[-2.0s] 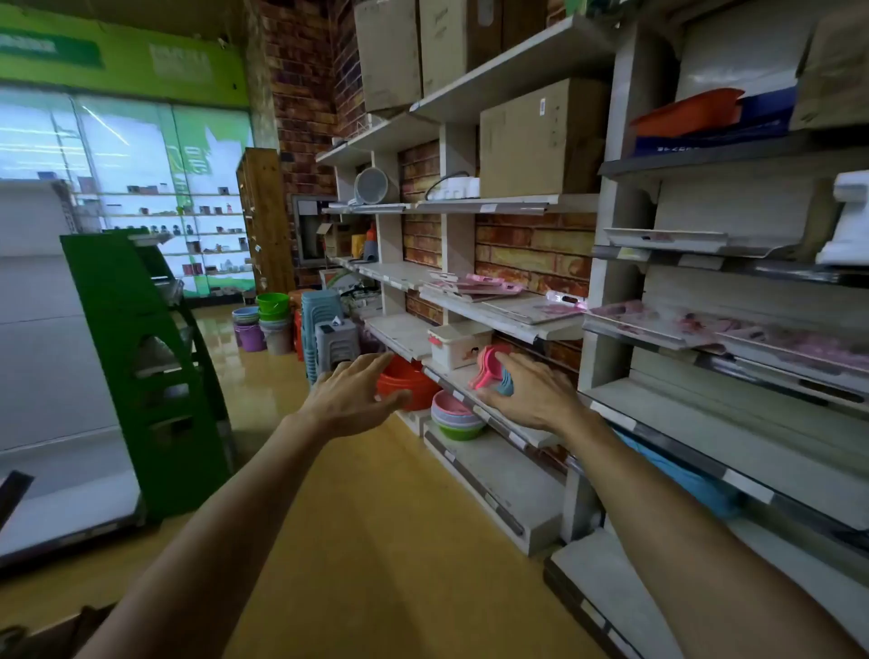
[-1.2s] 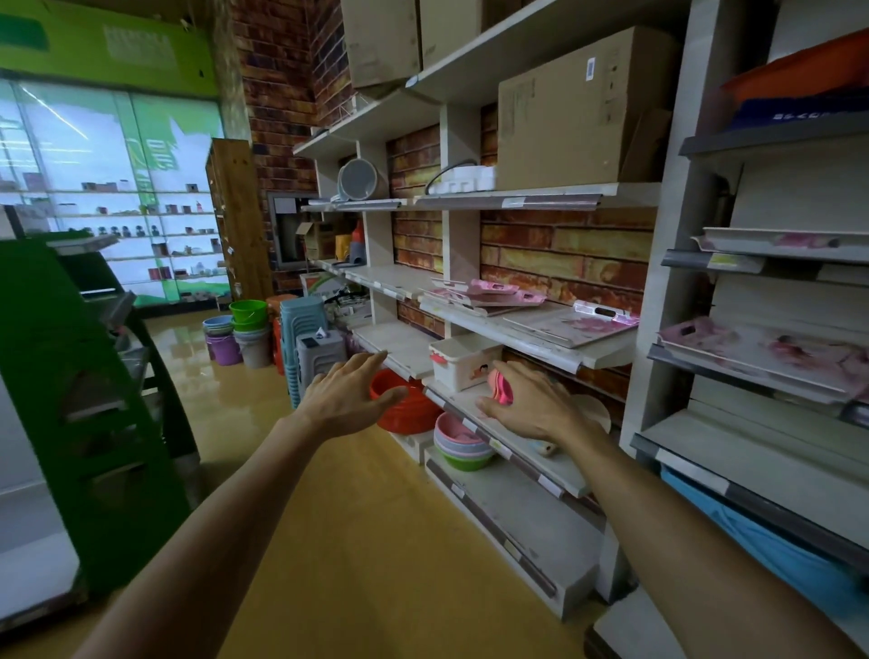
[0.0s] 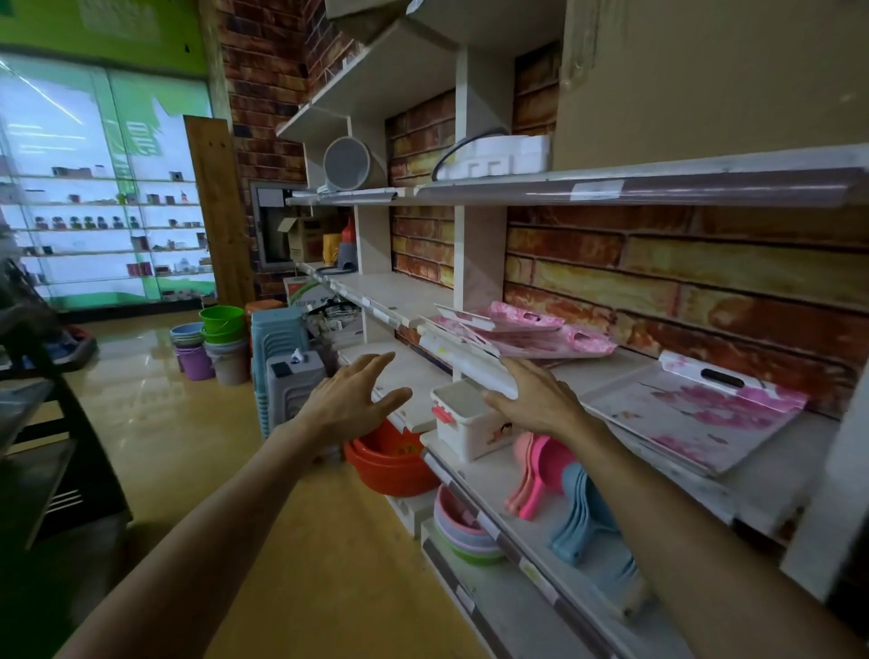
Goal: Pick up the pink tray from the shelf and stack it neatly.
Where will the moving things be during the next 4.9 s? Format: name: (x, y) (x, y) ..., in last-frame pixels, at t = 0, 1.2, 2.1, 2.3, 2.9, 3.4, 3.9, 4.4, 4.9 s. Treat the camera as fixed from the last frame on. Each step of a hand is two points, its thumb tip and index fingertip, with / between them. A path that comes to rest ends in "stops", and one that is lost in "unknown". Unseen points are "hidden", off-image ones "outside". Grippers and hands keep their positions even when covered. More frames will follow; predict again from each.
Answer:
small pink floral tray: (502, 322) (502, 322) (505, 324) (507, 318) (518, 303) (493, 297) (481, 316) (475, 324) (475, 325)
left hand: (413, 390)/(394, 347) (442, 296)/(446, 288) (465, 298)/(475, 301) (467, 289)/(476, 297) (467, 268)/(470, 269) (454, 282)/(456, 282) (452, 293)/(453, 298) (452, 308)/(449, 308) (457, 307)/(460, 304)
right hand: (484, 391)/(501, 353) (488, 292)/(500, 290) (522, 311)/(521, 315) (526, 313)/(522, 312) (532, 288)/(534, 289) (506, 286)/(506, 293) (491, 312)/(500, 313) (495, 321)/(496, 325) (497, 295)/(497, 302)

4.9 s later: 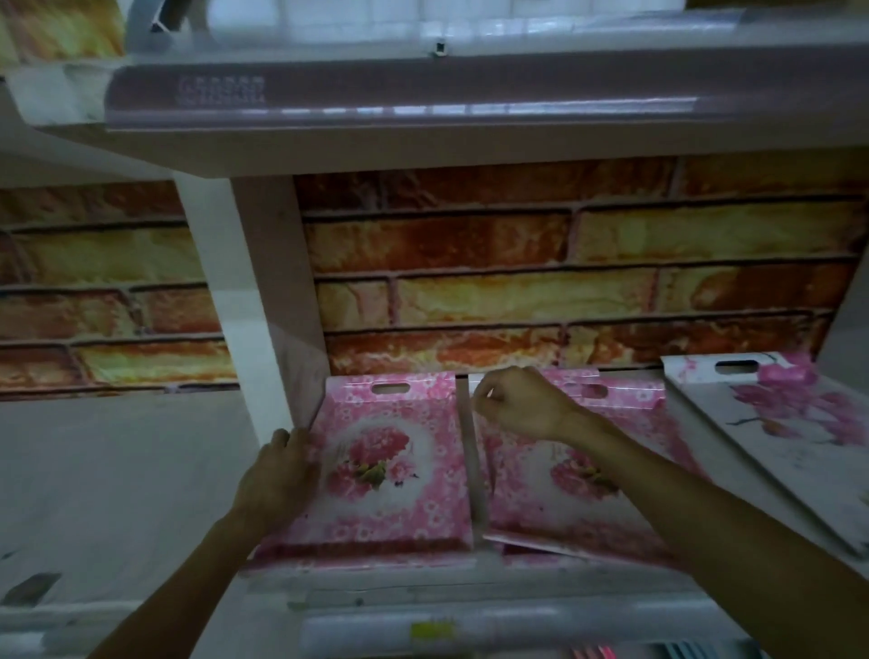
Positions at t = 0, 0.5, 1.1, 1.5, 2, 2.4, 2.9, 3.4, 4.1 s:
small pink floral tray: (591, 472) (604, 474) (594, 447) (501, 411) (378, 450) (377, 464) (388, 460) stops
small pink floral tray: hidden hidden hidden (570, 463) (570, 463) (570, 463) (570, 463) (570, 463) (582, 429)
left hand: (315, 458)/(307, 444) (517, 457)/(508, 475) (500, 427)/(499, 391) (404, 399)/(404, 389) (294, 441)/(290, 449) (291, 458)/(288, 461) (311, 452)/(293, 441) (458, 415)/(465, 409) (486, 385)/(484, 389)
right hand: (479, 399)/(481, 413) (624, 381)/(618, 391) (685, 365)/(683, 365) (573, 343)/(578, 370) (452, 398)/(457, 414) (444, 416)/(453, 415) (524, 410)/(544, 437) (646, 464)/(678, 477) (667, 417)/(690, 436)

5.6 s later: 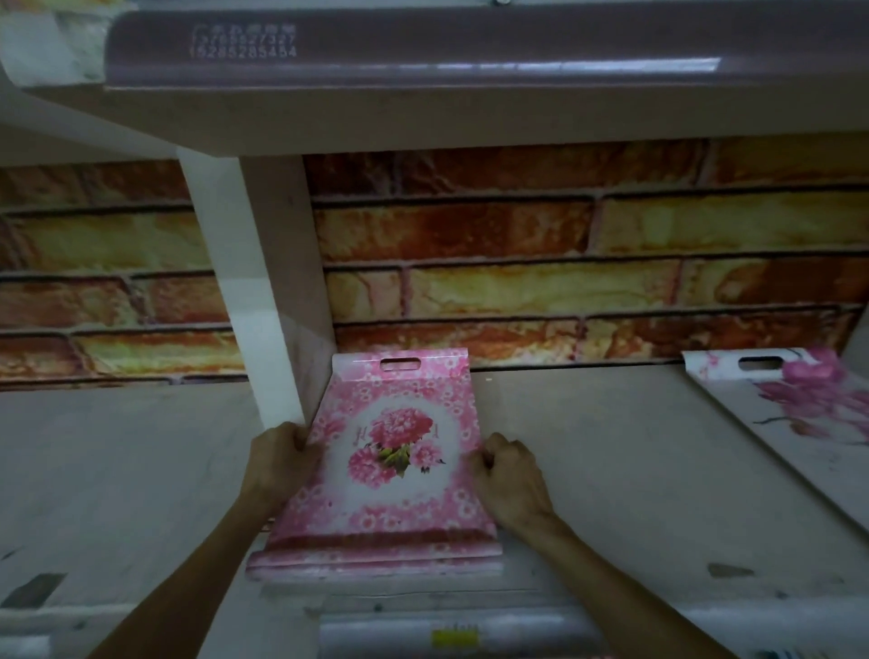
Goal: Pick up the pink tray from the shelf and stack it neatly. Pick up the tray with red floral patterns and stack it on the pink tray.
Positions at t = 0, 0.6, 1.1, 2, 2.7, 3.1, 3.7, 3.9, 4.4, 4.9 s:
small pink floral tray: (396, 455) (406, 428) stops
white tray with red magnolia pattern: hidden hidden hidden outside outside outside outside outside outside (868, 401)
left hand: (316, 440)/(308, 446) (388, 417)/(392, 420) (663, 451)/(687, 459) outside outside outside outside outside outside outside
right hand: (474, 449)/(486, 467) (545, 409)/(561, 432) outside outside outside outside outside outside outside outside

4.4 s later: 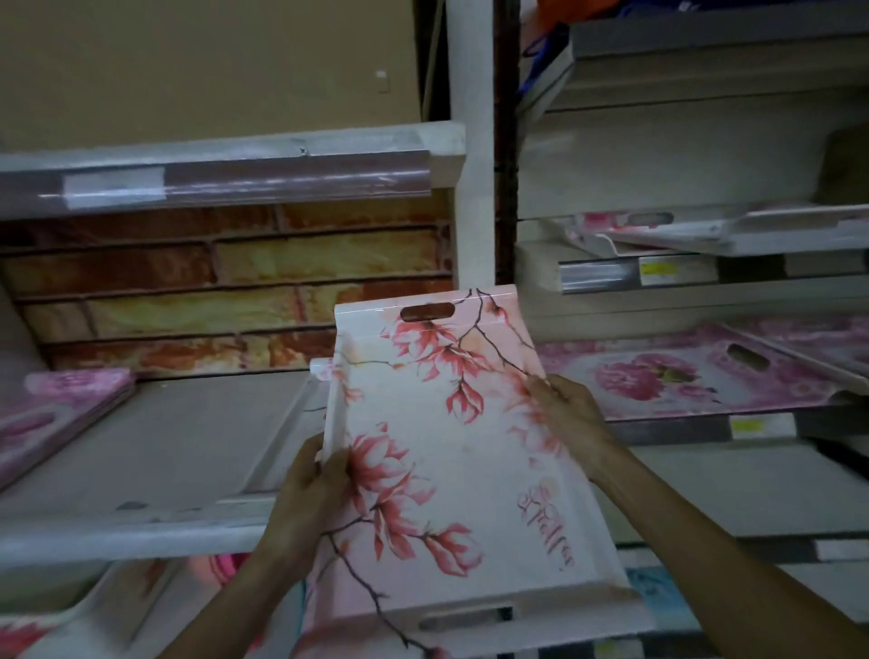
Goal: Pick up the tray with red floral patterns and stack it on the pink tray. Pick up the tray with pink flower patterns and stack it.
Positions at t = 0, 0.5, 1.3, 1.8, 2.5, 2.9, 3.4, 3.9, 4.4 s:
white tray with red magnolia pattern: (448, 469) (344, 390) (356, 426) (360, 433) (375, 427) stops
white tray with pink orchid pattern: (740, 228) (740, 228) (740, 228) (740, 228) (740, 228) (740, 228) (766, 236) (810, 249) (805, 333)
left hand: (347, 447)/(354, 442) (255, 376)/(262, 381) (274, 415)/(283, 415) (280, 432)/(280, 442) (308, 377)/(316, 372) (398, 327)/(409, 322) (583, 255)/(593, 256) (725, 195)/(763, 203) (757, 335)/(766, 317)
right hand: (526, 381)/(517, 398) (420, 379)/(413, 376) (416, 426)/(411, 431) (422, 436)/(419, 448) (454, 379)/(450, 384) (787, 198)/(718, 255) (813, 201)/(815, 201) outside outside

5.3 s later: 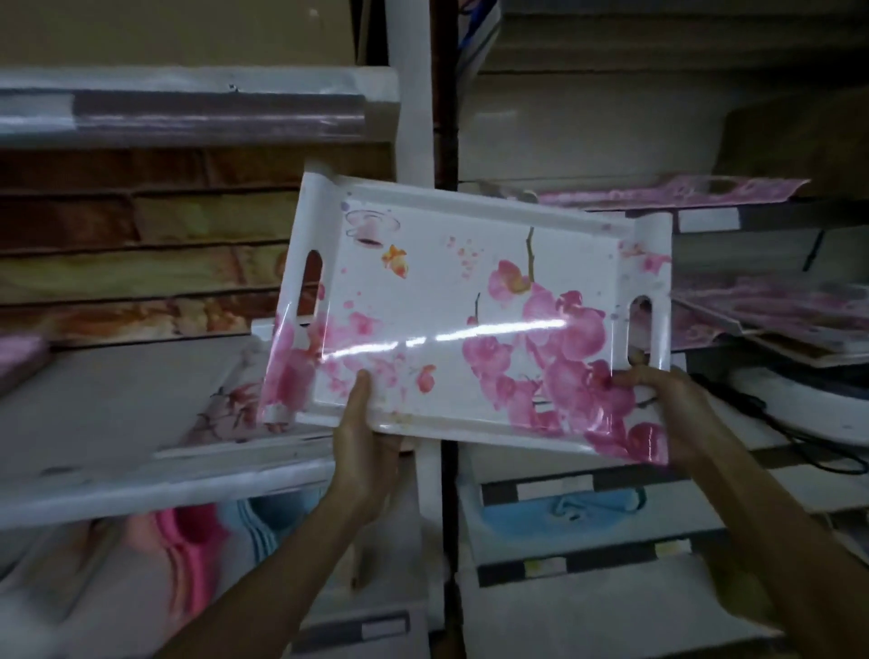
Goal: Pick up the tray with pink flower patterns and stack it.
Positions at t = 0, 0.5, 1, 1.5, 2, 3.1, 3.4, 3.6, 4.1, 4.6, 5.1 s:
white tray with pink orchid pattern: (468, 319) (333, 334) (270, 353) (292, 375) (325, 377) (332, 388) stops
large pink peony tray: (652, 194) (652, 194) (652, 194) (652, 194) (652, 194) (652, 194) (652, 194) (652, 194) (625, 193) (659, 187) (649, 207)
left hand: (369, 376)/(394, 361) (286, 387)/(298, 389) (166, 349)/(169, 352) (187, 322)/(199, 326) (226, 362)/(235, 338) (251, 315)/(264, 310) (364, 228)/(381, 226) (473, 184)/(489, 176) (557, 178)/(564, 187) (620, 149)/(634, 150) (663, 262)/(707, 252)
right hand: (608, 381)/(598, 369) (451, 374)/(451, 349) (408, 279)/(388, 300) (324, 323)/(319, 328) (357, 357)/(365, 357) (404, 310)/(399, 312) (494, 271)/(487, 275) (571, 236)/(565, 249) (685, 201)/(669, 215) (744, 174)/(713, 170) (786, 200)/(772, 183)

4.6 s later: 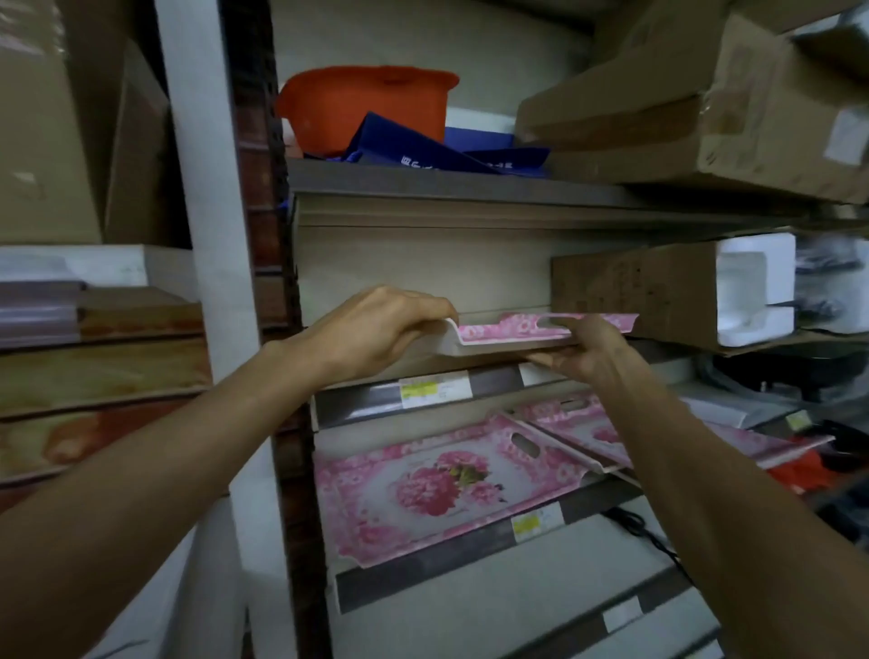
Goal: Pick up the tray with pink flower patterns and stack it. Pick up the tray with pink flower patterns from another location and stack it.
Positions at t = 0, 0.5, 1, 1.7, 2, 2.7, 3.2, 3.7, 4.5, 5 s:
large pink peony tray: (502, 330) (491, 369) (426, 565) outside outside (38, 603) (41, 639) (55, 646) (40, 646) (40, 646)
left hand: (437, 326)/(453, 325) (482, 496)/(529, 478) (229, 595)/(277, 529) outside outside outside outside outside (154, 600)/(179, 586) (335, 580)/(359, 561)
right hand: (564, 333)/(539, 326) (602, 368)/(587, 347) (613, 507)/(597, 524) outside (139, 606)/(158, 570) (143, 610)/(142, 566) (132, 637)/(128, 601) (131, 646)/(136, 621) (392, 528)/(379, 529) (531, 481)/(519, 485)

